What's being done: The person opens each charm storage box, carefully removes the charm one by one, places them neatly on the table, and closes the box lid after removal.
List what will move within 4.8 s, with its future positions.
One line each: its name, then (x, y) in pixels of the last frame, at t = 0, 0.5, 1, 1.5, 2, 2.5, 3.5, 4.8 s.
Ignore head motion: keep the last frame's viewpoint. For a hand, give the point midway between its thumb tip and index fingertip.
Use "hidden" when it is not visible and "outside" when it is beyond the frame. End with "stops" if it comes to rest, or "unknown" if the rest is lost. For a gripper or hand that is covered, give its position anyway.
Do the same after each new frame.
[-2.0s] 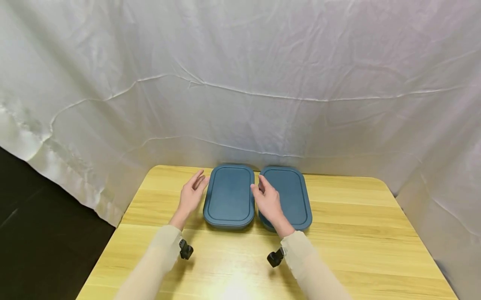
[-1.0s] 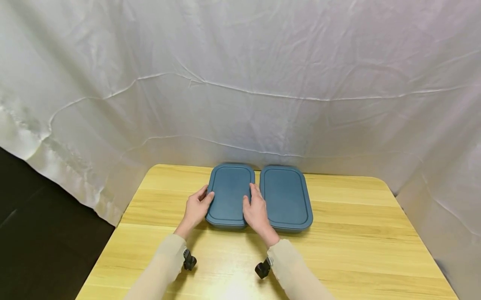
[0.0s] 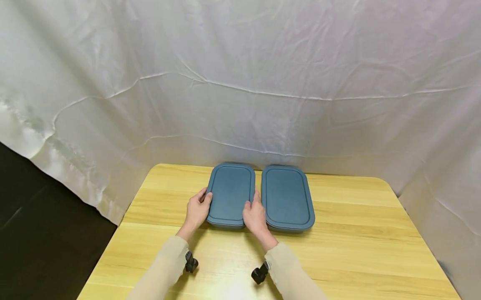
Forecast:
blue rectangular box lid: (231, 194) (230, 195) (230, 194) (230, 194) (230, 194) (230, 193) (227, 189) (217, 189)
left hand: (211, 190) (210, 190) (209, 190) (209, 189) (209, 189) (208, 189) (206, 185) (197, 188)
right hand: (254, 194) (253, 195) (253, 195) (253, 194) (254, 195) (253, 195) (252, 187) (237, 183)

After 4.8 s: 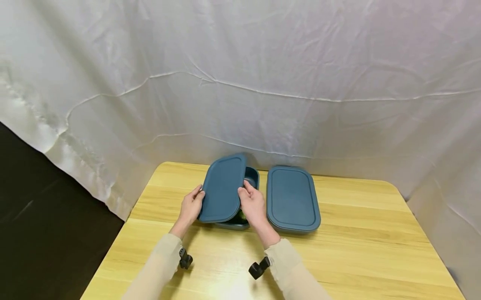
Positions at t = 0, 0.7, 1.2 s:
left hand: (203, 187) (225, 173) (234, 169)
right hand: (243, 183) (234, 186) (231, 185)

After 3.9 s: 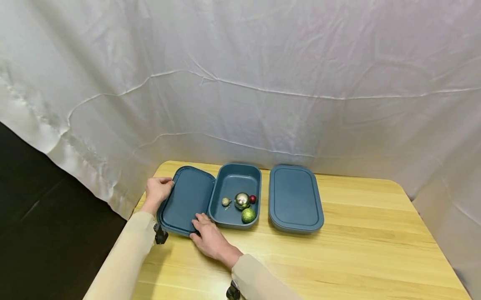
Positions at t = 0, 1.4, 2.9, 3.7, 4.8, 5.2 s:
left hand: (174, 181) (188, 206) (186, 198) (207, 180) (274, 184) (275, 189)
right hand: (194, 226) (185, 238) (187, 226) (215, 210) (289, 188) (303, 189)

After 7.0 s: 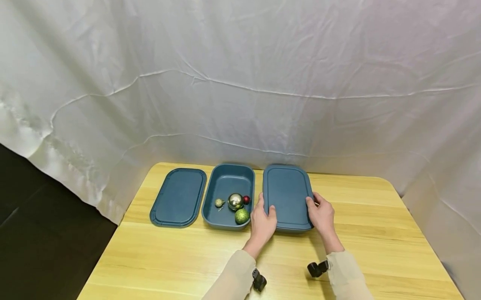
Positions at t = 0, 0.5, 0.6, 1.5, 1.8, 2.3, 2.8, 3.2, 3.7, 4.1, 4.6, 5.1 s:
blue rectangular box lid: (289, 197) (289, 197) (289, 197) (290, 196) (292, 196) (294, 195) (300, 196) (303, 197) (310, 199) (315, 203) (317, 205) (325, 202)
left hand: (268, 198) (268, 198) (267, 199) (268, 197) (270, 194) (275, 192) (284, 191) (287, 191) (297, 191) (308, 195) (313, 194) (330, 213)
right hand: (313, 194) (312, 194) (313, 194) (314, 195) (315, 195) (317, 196) (322, 198) (320, 196) (308, 182) (306, 176) (308, 177) (324, 174)

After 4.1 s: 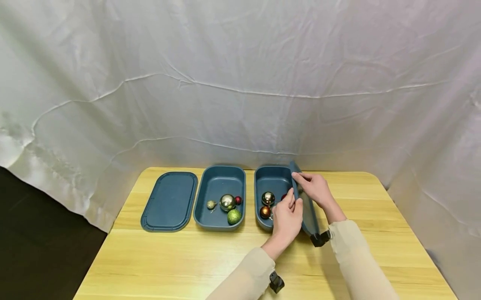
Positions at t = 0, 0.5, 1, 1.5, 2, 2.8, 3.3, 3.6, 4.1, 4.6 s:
blue rectangular box lid: (304, 200) (307, 201) (314, 198) (324, 200) (334, 207) (332, 214) (332, 215) (330, 215) (329, 212) (328, 205)
left hand: (298, 192) (302, 191) (319, 209) (325, 221) (331, 235) (334, 242) (333, 244) (336, 246) (338, 244) (337, 236)
right hand: (295, 174) (297, 175) (313, 171) (334, 174) (354, 188) (347, 204) (339, 211) (334, 218) (333, 216) (333, 211)

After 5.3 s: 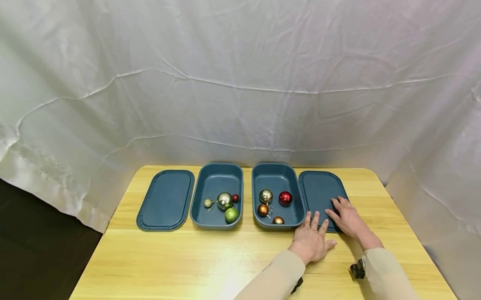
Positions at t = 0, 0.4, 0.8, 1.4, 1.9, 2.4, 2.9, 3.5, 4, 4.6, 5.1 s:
large shiny pale gold ball ornament: (225, 201) (225, 201) (225, 201) (225, 201) (225, 201) (225, 201) (223, 198) (219, 199) (216, 200) stops
left hand: (335, 231) (336, 235) (333, 237) (267, 193) (211, 183) unknown
right hand: (330, 206) (330, 205) (332, 197) (293, 184) (258, 188) (238, 190) (224, 194) (220, 199) (219, 203) (217, 203) (215, 202)

